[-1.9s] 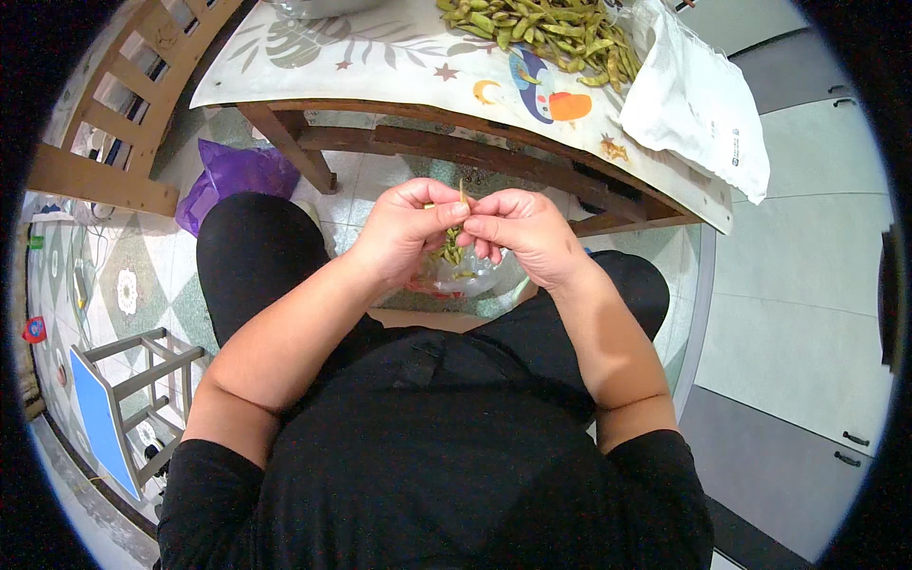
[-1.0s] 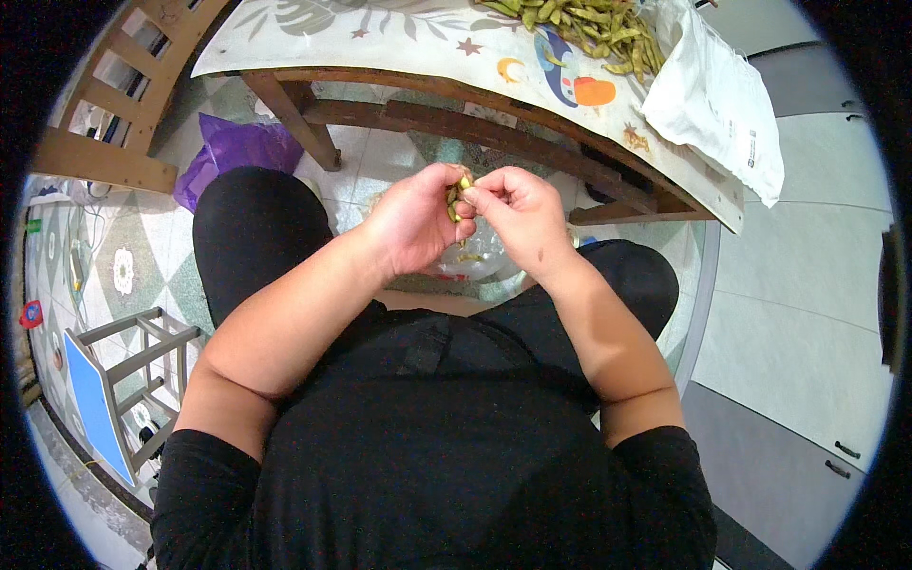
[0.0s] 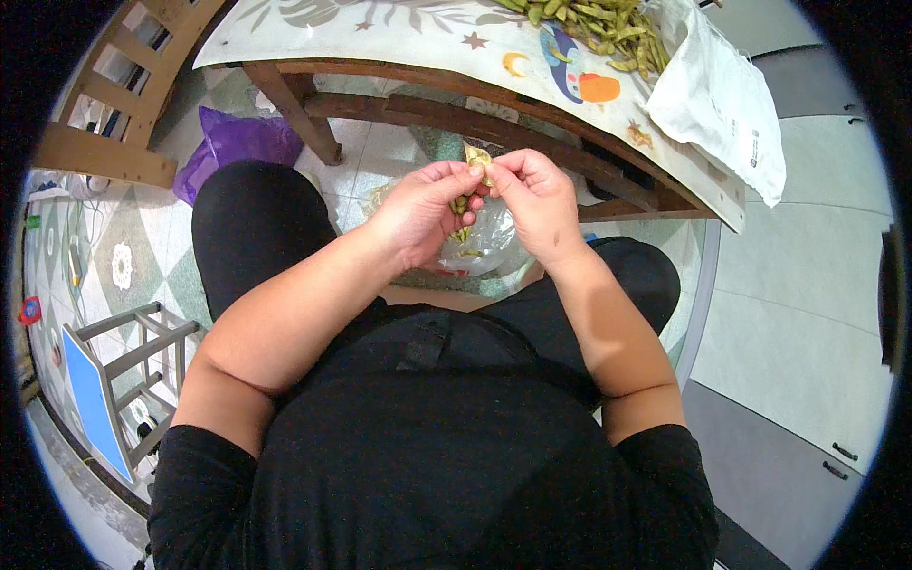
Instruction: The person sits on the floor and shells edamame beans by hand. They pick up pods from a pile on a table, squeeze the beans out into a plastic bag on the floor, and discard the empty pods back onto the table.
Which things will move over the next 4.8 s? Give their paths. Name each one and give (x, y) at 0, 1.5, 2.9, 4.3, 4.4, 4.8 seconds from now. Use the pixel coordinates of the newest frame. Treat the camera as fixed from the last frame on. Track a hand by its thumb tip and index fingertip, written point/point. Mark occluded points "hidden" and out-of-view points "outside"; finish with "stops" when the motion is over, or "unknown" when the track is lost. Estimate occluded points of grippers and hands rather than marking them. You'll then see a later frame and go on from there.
green edamame pod: hidden hidden (547, 31) (482, 166) (485, 167) (485, 185)
handful of shelled green beans: (460, 204) (446, 189) (446, 187) (438, 173) stops
right hand: (491, 169)/(489, 173) (504, 161)/(506, 148) (562, 39)/(570, 34) (490, 188)/(486, 185) (489, 191)/(487, 193) (488, 180)/(487, 196)

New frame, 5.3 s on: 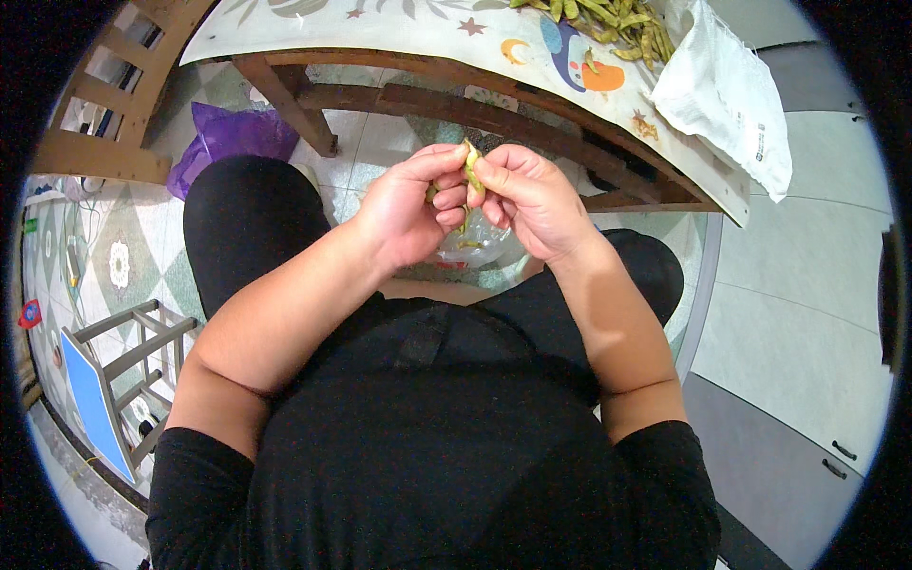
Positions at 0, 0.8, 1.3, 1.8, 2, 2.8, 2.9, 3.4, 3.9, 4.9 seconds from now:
green edamame pod: (472, 167) (474, 158) (474, 153) (476, 138) (472, 143) (467, 152) (466, 153) (467, 149) (482, 151) hidden
handful of shelled green beans: (432, 192) (448, 185) (451, 187) (445, 179) (445, 182) (443, 193) (446, 193) (449, 184) (418, 166) (438, 183)
left hand: (459, 144)/(457, 158) (456, 147)/(457, 158) (463, 148)/(459, 151) (460, 148)/(463, 140) (467, 152)/(474, 152) (460, 156)/(464, 161) (460, 157)/(465, 163) (457, 154)/(474, 156) (418, 131)/(438, 138) (448, 148)/(466, 153)
right hand: (483, 160)/(485, 179) (482, 160)/(481, 172) (482, 158)/(479, 166) (484, 150)/(485, 155) (490, 147)/(486, 159) (476, 170)/(479, 184) (477, 172)/(482, 182) (480, 165)/(488, 177) (496, 168)/(513, 179) (610, 23)/(615, 16)

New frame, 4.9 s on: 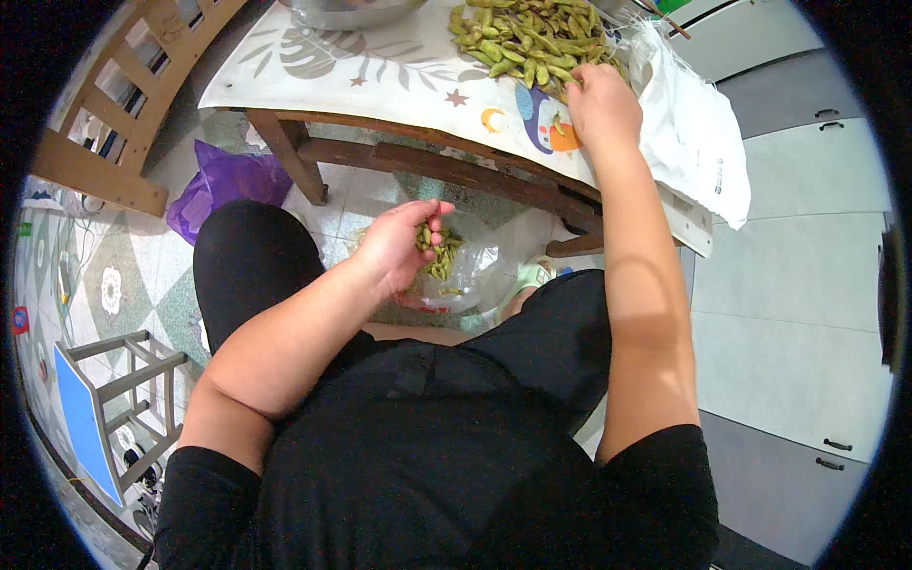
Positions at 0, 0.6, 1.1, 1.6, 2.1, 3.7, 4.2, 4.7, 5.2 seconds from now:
green edamame pod: (574, 80) (464, 208) (455, 215) (467, 203) (461, 225) (456, 213) (455, 201) stops
handful of shelled green beans: (425, 237) (424, 218) (420, 219) (421, 217) (426, 222) (442, 240) (426, 217) (431, 227) (435, 237)
left hand: (434, 205)/(449, 210) (464, 215)/(468, 205) (458, 219)/(456, 220) (457, 215)/(459, 211) (455, 226)/(456, 223) (448, 209)/(453, 216) (453, 208)/(457, 210) (449, 211)/(450, 223) (447, 208)/(452, 212)
right hand: (576, 84)/(581, 77) (478, 224)/(473, 227) (464, 228)/(459, 239) (472, 222)/(471, 229) (465, 238)/(470, 245) (460, 220)/(460, 222) (472, 212)/(468, 218) (470, 224)/(461, 243) (464, 217)/(456, 234)

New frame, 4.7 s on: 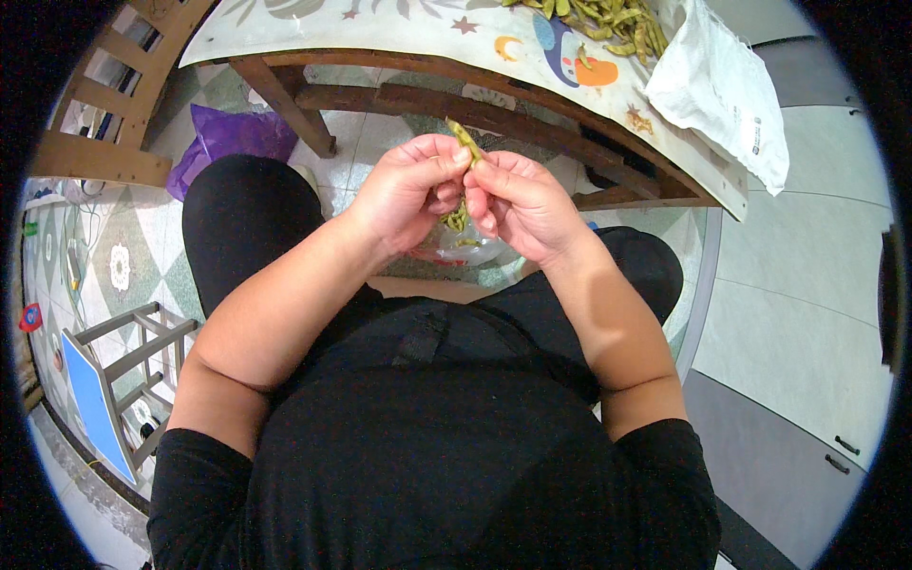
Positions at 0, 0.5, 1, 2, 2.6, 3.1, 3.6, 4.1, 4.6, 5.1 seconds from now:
handful of shelled green beans: (440, 168) (445, 179) (451, 190) (448, 194) (406, 151) outside outside hidden hidden hidden
left hand: (460, 148)/(462, 162) (457, 146)/(464, 150) (461, 152)/(470, 156) (469, 162)/(474, 166) (396, 122)/(415, 125) unknown
right hand: (484, 162)/(474, 184) (478, 155)/(469, 175) (475, 162)/(485, 174) (482, 160)/(486, 177) (488, 164)/(498, 166) (472, 177)/(476, 171) (470, 184)/(473, 176) (458, 194)/(464, 183) (464, 206)/(466, 202) (474, 168)/(475, 159)

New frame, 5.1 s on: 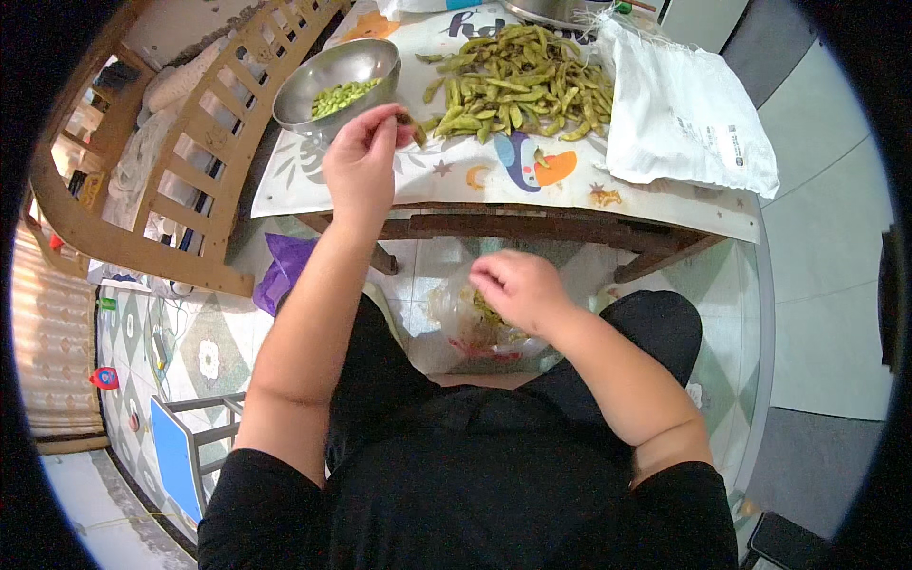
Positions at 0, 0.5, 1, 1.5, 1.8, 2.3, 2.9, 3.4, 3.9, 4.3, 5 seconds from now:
green edamame pod: (412, 127) (481, 259) (487, 276) (493, 250) (516, 226) (481, 267) (481, 275) (482, 267) (481, 260) (481, 258) (477, 264)
left hand: (393, 120)/(401, 112) (458, 254)/(461, 232) (469, 284)/(475, 272) (469, 264)/(474, 261) (482, 276)/(489, 262) (478, 279)/(480, 268) (473, 279)/(472, 269) (475, 282)/(471, 265) (466, 269)/(475, 258) (460, 262)/(471, 257) (471, 270)/(477, 269)
right hand: (478, 280)/(481, 271) (487, 268)/(480, 274) (492, 284)/(503, 275) (504, 252)/(488, 264) (527, 226)/(509, 235) (492, 267)/(484, 279) (490, 276)/(484, 282) (487, 276)/(487, 264) (485, 272)/(485, 262) (491, 263)/(489, 268) (486, 264)/(483, 264)

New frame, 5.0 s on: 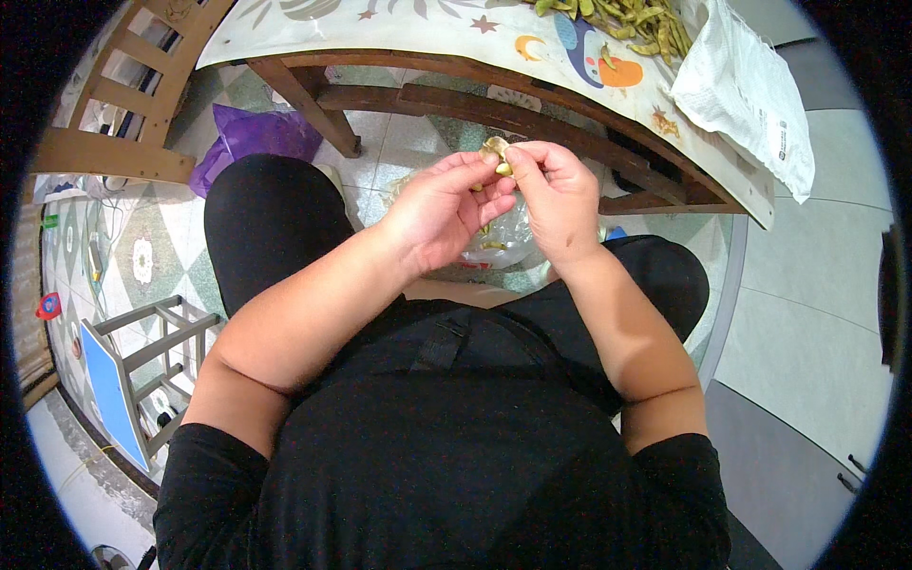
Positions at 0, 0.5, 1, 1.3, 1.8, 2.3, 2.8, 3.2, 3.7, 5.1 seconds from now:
green edamame pod: hidden hidden hidden hidden hidden outside (501, 143) (510, 172) (506, 185) (503, 167)
few shelled green beans: (477, 185) (473, 180) hidden hidden hidden hidden hidden hidden (456, 163) hidden
left hand: (488, 158)/(494, 158) (474, 156)/(498, 154) (468, 147)/(486, 134) (464, 143)/(480, 127) (458, 125)/(477, 141) (474, 140)/(488, 146) (498, 157)/(498, 149) (511, 180)/(512, 174) (501, 171)/(504, 167) (490, 169)/(503, 155)
right hand: (510, 154)/(504, 154) (519, 152)/(518, 139) (530, 152)/(528, 144) (521, 160)/(525, 154) (544, 107)/(550, 102) outside (515, 172)/(510, 161) (519, 200)/(513, 210) (503, 182)/(494, 194) (499, 178)/(489, 192)

